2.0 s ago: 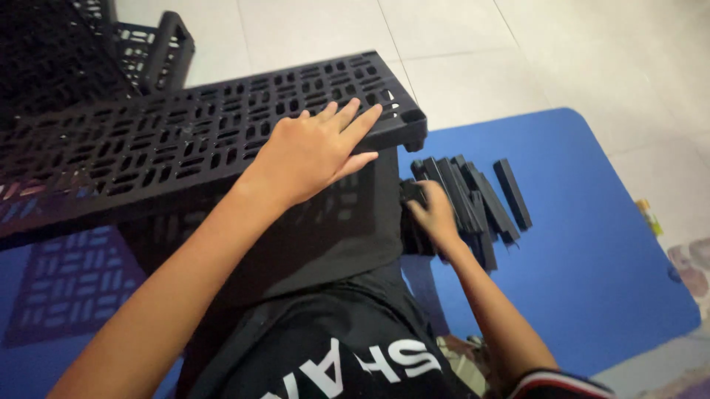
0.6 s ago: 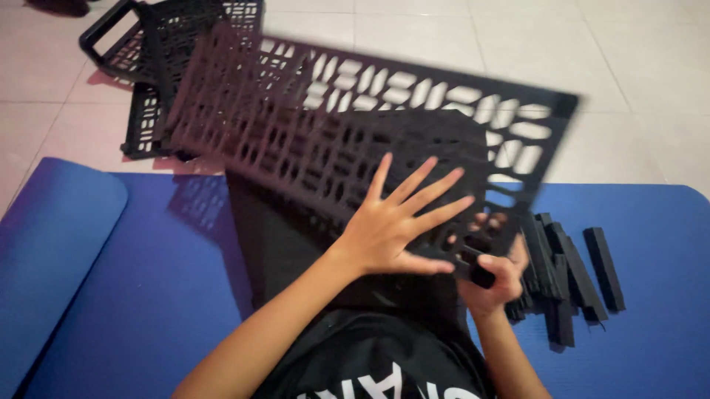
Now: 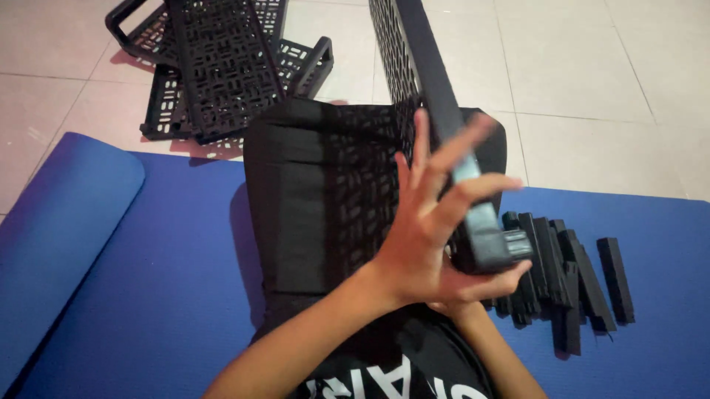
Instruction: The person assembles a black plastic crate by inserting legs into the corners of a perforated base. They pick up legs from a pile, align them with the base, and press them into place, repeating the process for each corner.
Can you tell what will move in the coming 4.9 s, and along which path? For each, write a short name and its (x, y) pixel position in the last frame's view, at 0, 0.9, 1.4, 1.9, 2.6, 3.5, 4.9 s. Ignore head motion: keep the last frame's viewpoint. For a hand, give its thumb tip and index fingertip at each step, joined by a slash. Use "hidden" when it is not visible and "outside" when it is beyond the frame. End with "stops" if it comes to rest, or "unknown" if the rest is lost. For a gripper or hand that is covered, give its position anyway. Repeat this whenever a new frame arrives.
black perforated plastic base: (427, 111) (407, 169) (410, 168) (406, 165) (415, 159) (432, 169) (433, 158)
short black plastic leg: hidden (482, 284) (487, 288) (497, 288) (486, 293) (493, 305) (493, 167)
left hand: (514, 277)/(499, 204) (452, 295)/(454, 261) (459, 299)/(468, 271) (423, 219)/(477, 218) (452, 234)/(482, 220) (472, 226)/(493, 197) (494, 189)/(496, 126)
right hand: (418, 274)/(430, 235) (493, 290)/(497, 255) (473, 292)/(483, 276) (488, 289)/(488, 276) (480, 301)/(478, 282) (490, 226)/(456, 234) (472, 296)/(471, 272)

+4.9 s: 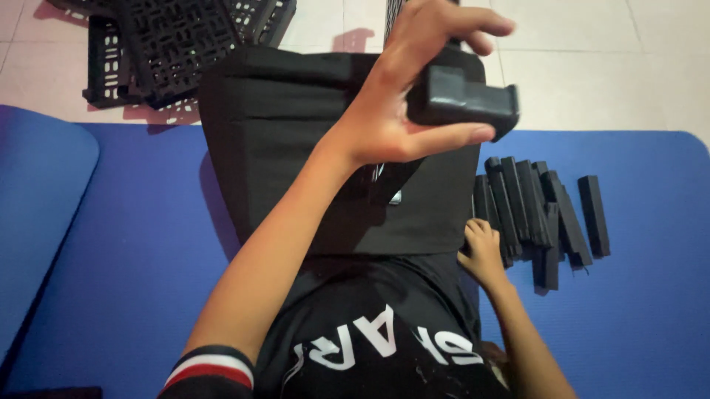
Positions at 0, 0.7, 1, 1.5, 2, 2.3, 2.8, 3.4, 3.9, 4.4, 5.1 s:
black perforated plastic base: (416, 100) (396, 102) (388, 99) (389, 97) (377, 93) (389, 80) (360, 71) (400, 54) (362, 36) (367, 65) (370, 64)
short black plastic leg: (490, 109) (463, 89) (460, 91) (468, 114) (448, 97) (461, 65) outside (474, 3) (299, 44) outside hidden
short black plastic leg: hidden (456, 205) (450, 208) (415, 202) (402, 196) (400, 196) (412, 187) (417, 191) (367, 183) (204, 167) hidden
left hand: (490, 138)/(497, 52) (455, 132)/(433, 47) (453, 138)/(429, 39) (458, 153)/(430, 67) (447, 136)/(410, 56) (455, 102)/(412, 13) (329, 118)/(352, 60) (359, 136)/(369, 55) (352, 142)/(346, 119) (195, 93)/(236, 68) (313, 129)/(270, 104)
right hand: (459, 250)/(459, 225) (475, 211)/(465, 174) (476, 187)/(456, 184) (429, 159)/(407, 174) (408, 151)/(386, 164) (407, 152)/(374, 170) (416, 126)/(386, 158) (411, 152)/(399, 153) (381, 143)/(363, 155) (464, 126)/(471, 88) (402, 154)/(402, 143)

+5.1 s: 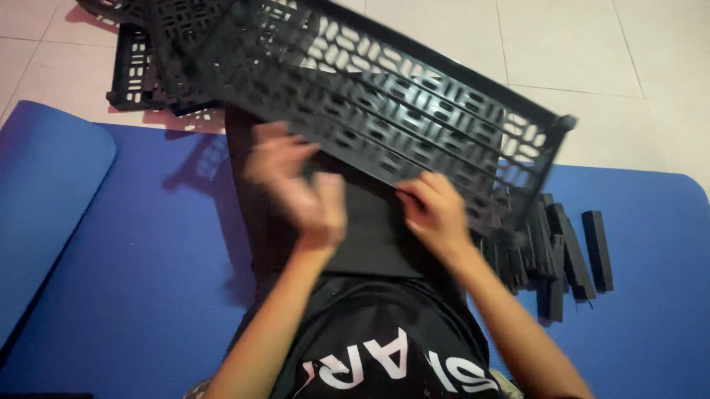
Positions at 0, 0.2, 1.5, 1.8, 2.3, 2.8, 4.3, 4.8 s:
black perforated plastic base: (377, 111) (385, 111) (408, 117) (401, 119) (407, 126) (399, 124) (382, 116) (394, 101)
short black plastic leg: hidden hidden (531, 239) (539, 249) (501, 242) (472, 235) (427, 199) (434, 191)
left hand: (322, 172)/(282, 148) (403, 198)/(401, 156) (442, 225)/(436, 196) (454, 250)/(447, 219) (435, 242)/(435, 224) (433, 242)/(435, 227) (402, 227)/(416, 177) (412, 218)/(429, 181)
right hand: (404, 195)/(404, 186) (393, 187)/(396, 169) (541, 228)/(541, 227) (574, 220)/(547, 234) (518, 203)/(506, 224) (483, 190)/(478, 216) (422, 235)/(452, 188) (439, 210)/(453, 176)

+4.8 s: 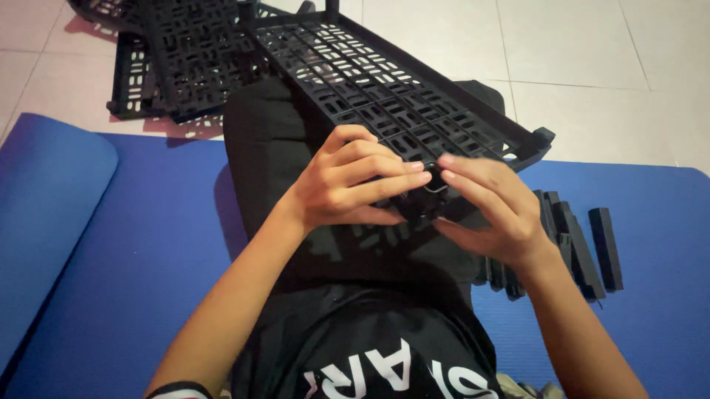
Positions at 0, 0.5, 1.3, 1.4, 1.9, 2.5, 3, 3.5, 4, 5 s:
black perforated plastic base: (388, 100) (390, 97) (388, 107) (388, 108) (381, 112) (334, 124) (376, 98) (375, 98) (380, 94) (382, 87)
short black plastic leg: (332, 8) (333, 3) hidden hidden hidden hidden hidden (362, 1) (362, 8) hidden
short black plastic leg: (246, 16) (245, 13) (223, 1) (223, 3) (200, 23) (122, 115) (191, 62) outside (285, 1) hidden
short black plastic leg: (430, 186) (432, 190) (464, 223) (464, 224) (491, 223) (499, 227) (354, 225) (343, 176) (336, 159) (321, 192)
left hand: (410, 213)/(424, 175) (415, 210)/(426, 180) (372, 168)/(370, 160) (373, 169)/(369, 162) (394, 177)/(386, 173) (403, 214)/(392, 210) (348, 180)/(364, 191) (341, 223)/(343, 165) (327, 184)/(330, 157) (344, 182)/(335, 178)
right hand: (437, 207)/(448, 171) (434, 207)/(442, 177) (455, 252)/(477, 224) (454, 252)/(476, 227) (479, 231)/(506, 223) (492, 236)/(520, 221) (367, 245)/(377, 225) (357, 212)/(369, 166) (367, 198)/(348, 149) (485, 202)/(486, 188)

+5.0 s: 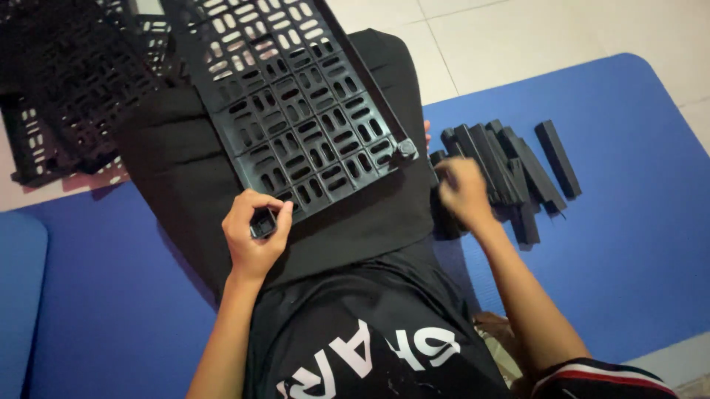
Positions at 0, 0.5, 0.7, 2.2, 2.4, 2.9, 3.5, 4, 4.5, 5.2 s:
black perforated plastic base: (294, 94) (293, 106) (277, 113) (244, 136) (233, 138) (217, 154) (220, 150) (243, 130) (254, 143) (244, 124)
short black plastic leg: hidden hidden hidden hidden hidden (263, 60) (268, 44) (302, 25) (334, 8) hidden
short black plastic leg: hidden hidden hidden hidden hidden (169, 76) (170, 60) (203, 40) (231, 22) hidden
short black plastic leg: (263, 223) (209, 209) (176, 204) (142, 212) (130, 214) (76, 216) (82, 221) (130, 224) (99, 223) hidden
short black plastic leg: hidden (448, 180) (458, 160) (331, 212) (329, 211) (307, 200) (311, 212) (331, 221) (293, 232) hidden
left hand: (286, 203)/(274, 204) (233, 192)/(213, 189) (199, 184)/(179, 187) (318, 248)/(309, 219) (313, 246)/(309, 206) (292, 245)/(283, 198) (294, 244)/(289, 214) (307, 253)/(313, 235) (270, 269)/(249, 247) outside
right hand: (444, 175)/(442, 160) (445, 182)/(448, 171) (464, 165)/(461, 157) (344, 245)/(318, 198) (345, 230)/(317, 183) (326, 218)/(311, 182) (329, 216)/(322, 198) (343, 234)/(340, 222) (338, 215)/(332, 174) (420, 137)/(482, 92)

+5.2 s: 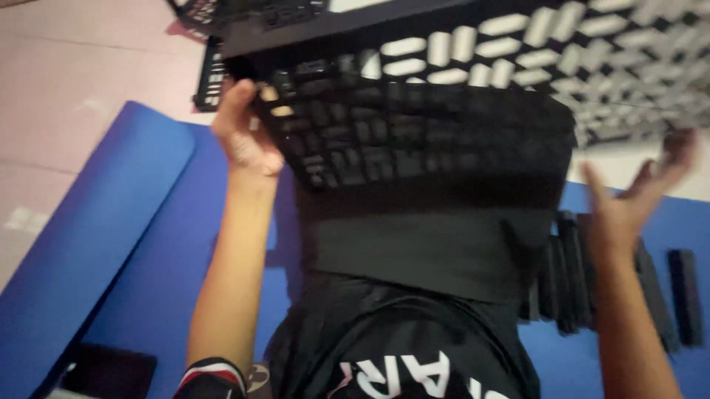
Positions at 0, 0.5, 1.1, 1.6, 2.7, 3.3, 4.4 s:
black perforated plastic base: (444, 94) (454, 121) (426, 137) (424, 137) (433, 144) (433, 152) (533, 7)
left hand: (248, 84)/(248, 68) (255, 61)/(272, 69) (277, 109)/(289, 131) (287, 128)/(267, 163) (275, 61)/(278, 85) (273, 74)/(275, 88) outside
right hand: (586, 168)/(683, 145) (643, 160)/(615, 160) (638, 172)/(613, 188) (635, 166)/(607, 200) (590, 76)/(587, 90) (591, 85)/(586, 100) (665, 117)/(655, 137)

